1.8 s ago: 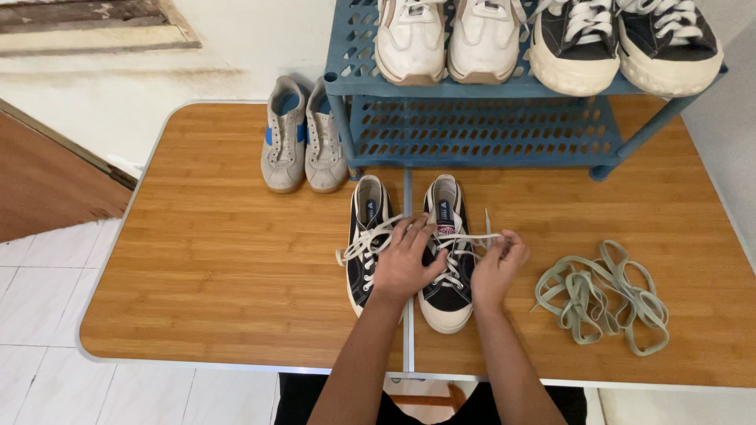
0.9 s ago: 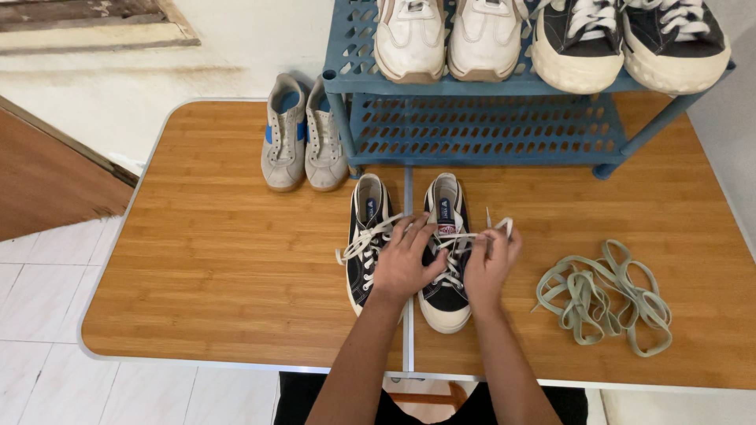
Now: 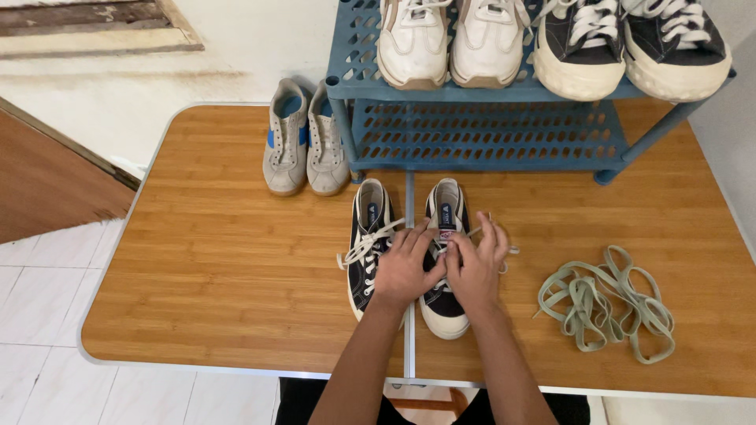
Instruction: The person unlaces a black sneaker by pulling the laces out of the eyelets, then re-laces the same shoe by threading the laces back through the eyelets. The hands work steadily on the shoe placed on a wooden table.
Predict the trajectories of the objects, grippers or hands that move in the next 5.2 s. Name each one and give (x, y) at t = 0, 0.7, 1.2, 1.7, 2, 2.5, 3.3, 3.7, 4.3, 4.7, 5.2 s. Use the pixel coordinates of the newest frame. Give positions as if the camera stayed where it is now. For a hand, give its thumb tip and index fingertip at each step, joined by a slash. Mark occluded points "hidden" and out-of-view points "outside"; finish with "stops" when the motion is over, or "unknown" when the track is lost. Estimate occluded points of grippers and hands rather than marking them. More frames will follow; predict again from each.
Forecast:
white shoelace: (451, 249) (449, 250) (466, 252) (452, 249) (459, 252) (465, 250) (468, 249) (463, 251) (458, 253) (457, 259) (444, 260)
left hand: (444, 254)/(434, 227) (445, 256)/(432, 228) (445, 255)/(433, 228) (444, 256)/(433, 227) (445, 256)/(432, 228) (444, 256)/(431, 228) (447, 254)/(442, 236) (444, 261)/(445, 248) (445, 264)/(431, 246) (446, 267)/(448, 255) (428, 267)/(419, 262)
right hand: (450, 247)/(452, 242) (453, 249)/(453, 240) (503, 246)/(499, 243) (450, 251)/(450, 242) (475, 241)/(473, 238) (508, 244)/(507, 238) (495, 247)/(503, 244) (460, 247)/(473, 231) (471, 247)/(479, 232) stops

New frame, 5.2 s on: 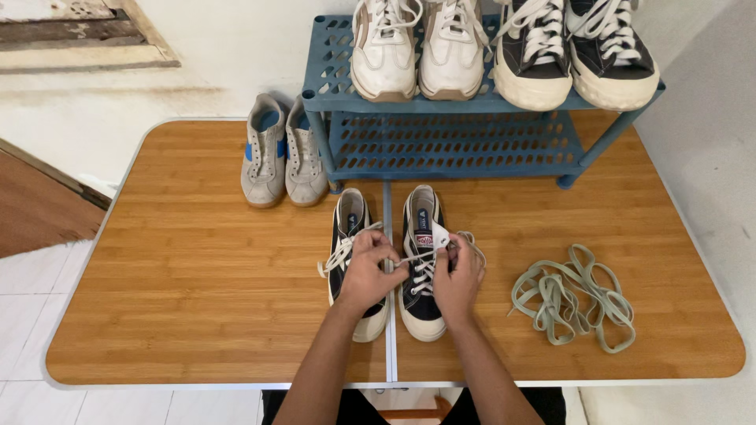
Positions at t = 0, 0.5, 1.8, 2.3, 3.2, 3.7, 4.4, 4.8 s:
white shoelace: (419, 262) (424, 258) (426, 269) (423, 265) (407, 250) (416, 263) (431, 262) (422, 269)
left hand: (405, 269)/(396, 265) (411, 257)/(411, 232) (420, 254)/(425, 233) (410, 245)/(410, 232) (341, 221)/(333, 211) (390, 242)/(400, 225) (430, 258)/(423, 256) (407, 263)/(399, 258)

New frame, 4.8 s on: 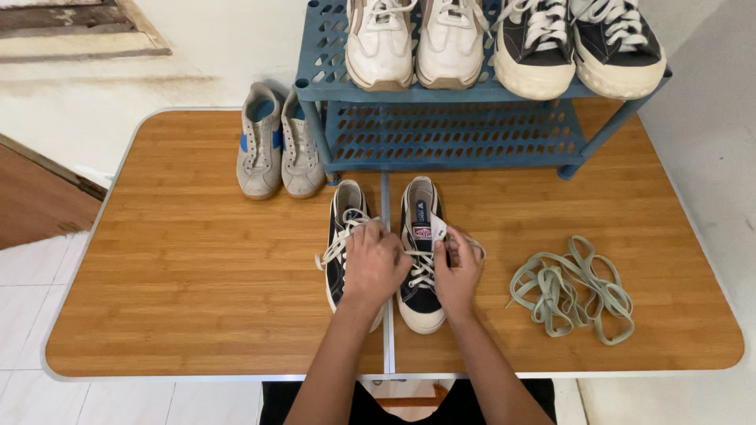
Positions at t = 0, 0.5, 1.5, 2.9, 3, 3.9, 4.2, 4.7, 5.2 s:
white shoelace: (419, 262) (429, 256) (409, 263) (402, 255) (416, 263) (400, 254) (397, 253) (413, 264) (421, 265)
left hand: (404, 256)/(397, 251) (427, 253)/(427, 242) (376, 257)/(374, 245) (362, 240)/(353, 222) (406, 255)/(404, 235) (359, 244)/(356, 236) (341, 239)/(336, 240) (398, 259)/(392, 225) (423, 275)/(411, 242)

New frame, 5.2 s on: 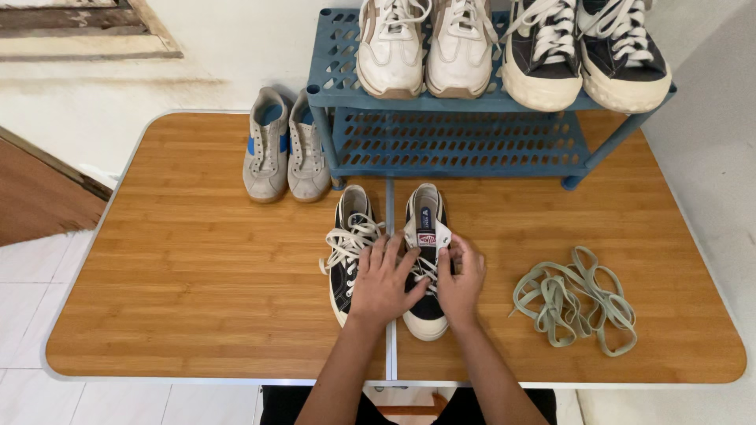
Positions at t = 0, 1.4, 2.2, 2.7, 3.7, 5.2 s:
white shoelace: (424, 270) (411, 263) (442, 262) (415, 263) (420, 266) (421, 265)
right hand: (441, 251)/(450, 236) (420, 261)/(421, 251) (498, 255)/(489, 254) (423, 269)/(422, 253) (441, 273)/(439, 253) (428, 265)/(430, 255)

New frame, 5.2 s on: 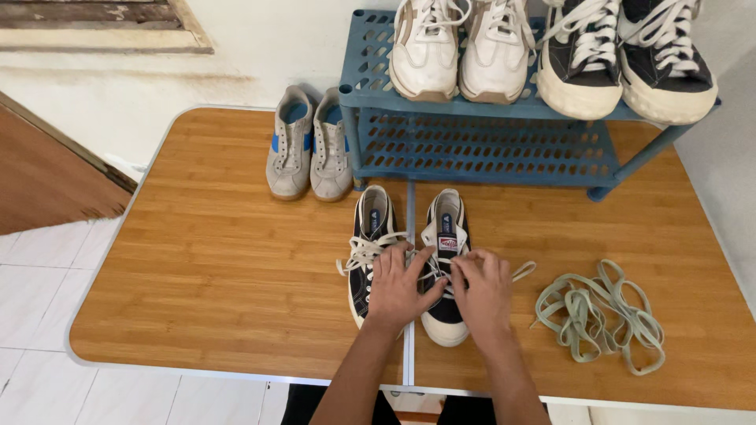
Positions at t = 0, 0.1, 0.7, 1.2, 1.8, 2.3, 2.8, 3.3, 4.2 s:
white shoelace: (446, 269) (450, 272) (460, 268) (449, 270) (463, 275) (445, 275) (463, 278) (448, 278) (470, 279)
left hand: (444, 281)/(430, 246) (443, 283)/(430, 247) (443, 279)/(430, 244) (430, 281)/(429, 258) (435, 290)/(438, 252) (439, 292)/(432, 251) (440, 295)/(435, 253) (441, 293)/(436, 256) (443, 297)/(442, 256)
right hand: (453, 270)/(456, 260) (466, 269)/(468, 258) (485, 270)/(497, 248) (455, 256)/(455, 251) (491, 271)/(502, 262) (445, 277)/(445, 270) (480, 281)/(481, 278) (450, 279)/(447, 266) (499, 279)/(505, 260)

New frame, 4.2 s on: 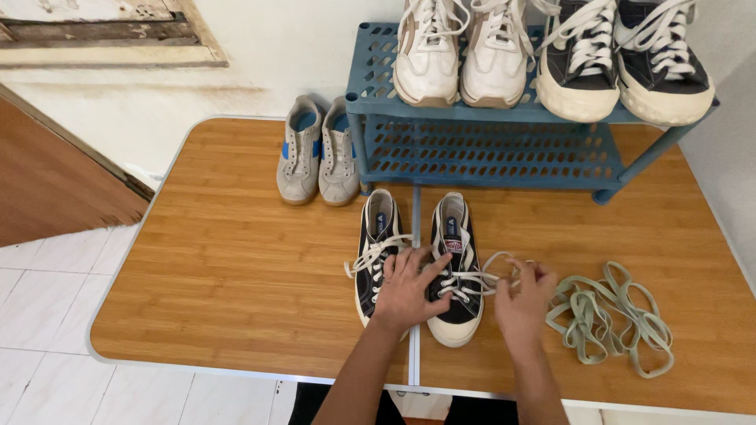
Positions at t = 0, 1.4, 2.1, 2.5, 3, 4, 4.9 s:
white shoelace: (475, 281) (469, 276) (472, 272) (468, 274) (459, 278) (457, 274) (482, 275)
right hand: (504, 281)/(510, 262) (498, 273)/(502, 252) (513, 264)/(513, 260) (484, 273)/(490, 249) (469, 271)/(468, 272) (457, 276)/(452, 265) (523, 273)/(525, 268)

